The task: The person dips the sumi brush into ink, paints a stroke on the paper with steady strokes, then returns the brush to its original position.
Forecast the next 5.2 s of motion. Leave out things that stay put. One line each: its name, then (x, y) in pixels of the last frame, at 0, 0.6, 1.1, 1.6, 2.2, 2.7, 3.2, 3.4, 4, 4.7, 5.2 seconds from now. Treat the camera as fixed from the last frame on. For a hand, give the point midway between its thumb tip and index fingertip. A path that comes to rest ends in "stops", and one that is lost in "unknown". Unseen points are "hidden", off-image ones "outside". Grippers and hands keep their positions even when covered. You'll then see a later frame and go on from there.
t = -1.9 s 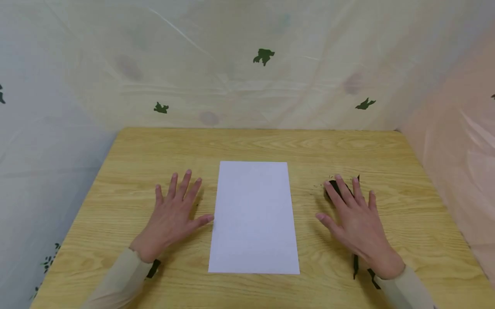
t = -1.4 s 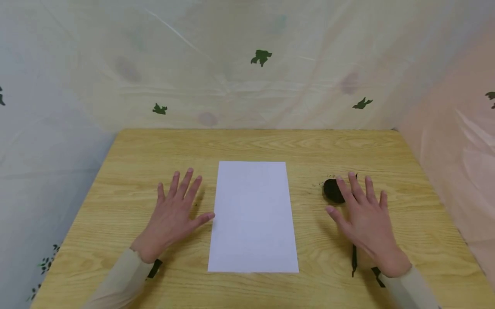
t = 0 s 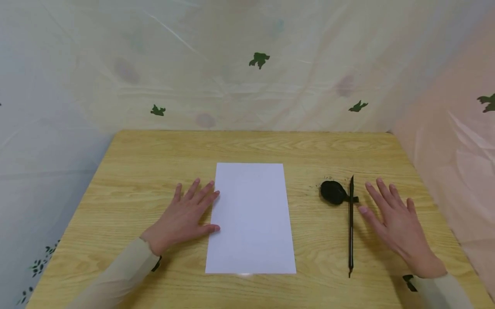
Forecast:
black sumi calligraphy brush: (351, 224) (351, 224) (351, 224) (351, 224) (351, 224) (351, 224) (351, 224) (352, 222) (363, 210) (383, 201) (394, 194)
right hand: (365, 195) (365, 197) (366, 204) (359, 214) (352, 222) (351, 223) (352, 226) (354, 222) (367, 208) (374, 192) (379, 185)

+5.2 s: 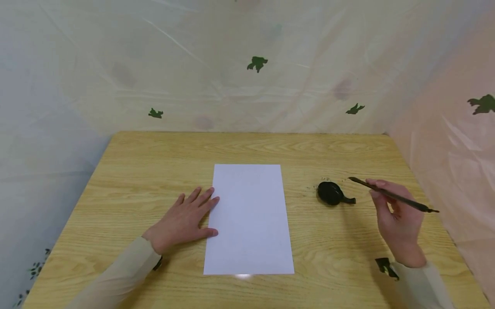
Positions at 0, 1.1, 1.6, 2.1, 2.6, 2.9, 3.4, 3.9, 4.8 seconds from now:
black sumi calligraphy brush: (389, 194) (391, 176) (387, 175) (382, 176) (381, 177) (380, 178) (380, 180) (389, 177) (381, 174)
right hand: (375, 186) (376, 176) (372, 175) (369, 177) (369, 178) (370, 179) (371, 179) (378, 178) (375, 175)

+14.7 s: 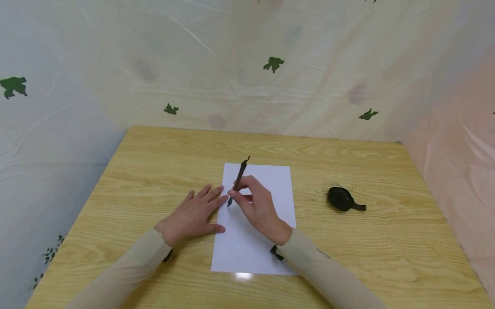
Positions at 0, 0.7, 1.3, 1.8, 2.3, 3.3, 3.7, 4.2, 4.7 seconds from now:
black sumi calligraphy brush: (237, 182) (234, 184) (234, 183) (235, 184) (237, 184) (244, 184) (246, 184) (249, 184) (252, 184)
right hand: (233, 189) (231, 190) (232, 190) (233, 190) (234, 191) (241, 191) (243, 192) stops

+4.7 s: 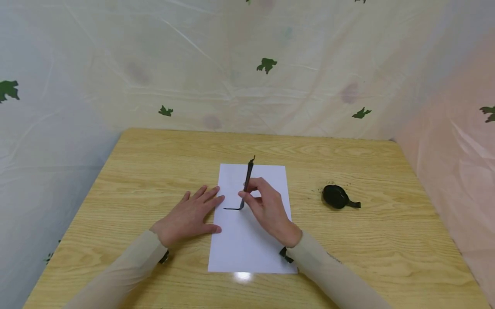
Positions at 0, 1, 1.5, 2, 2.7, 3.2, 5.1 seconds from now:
black sumi calligraphy brush: (247, 184) (252, 184) (255, 184) (257, 184) (260, 184) (262, 184) (273, 184)
right hand: (242, 191) (247, 192) (250, 192) (252, 192) (255, 191) (258, 191) (268, 191)

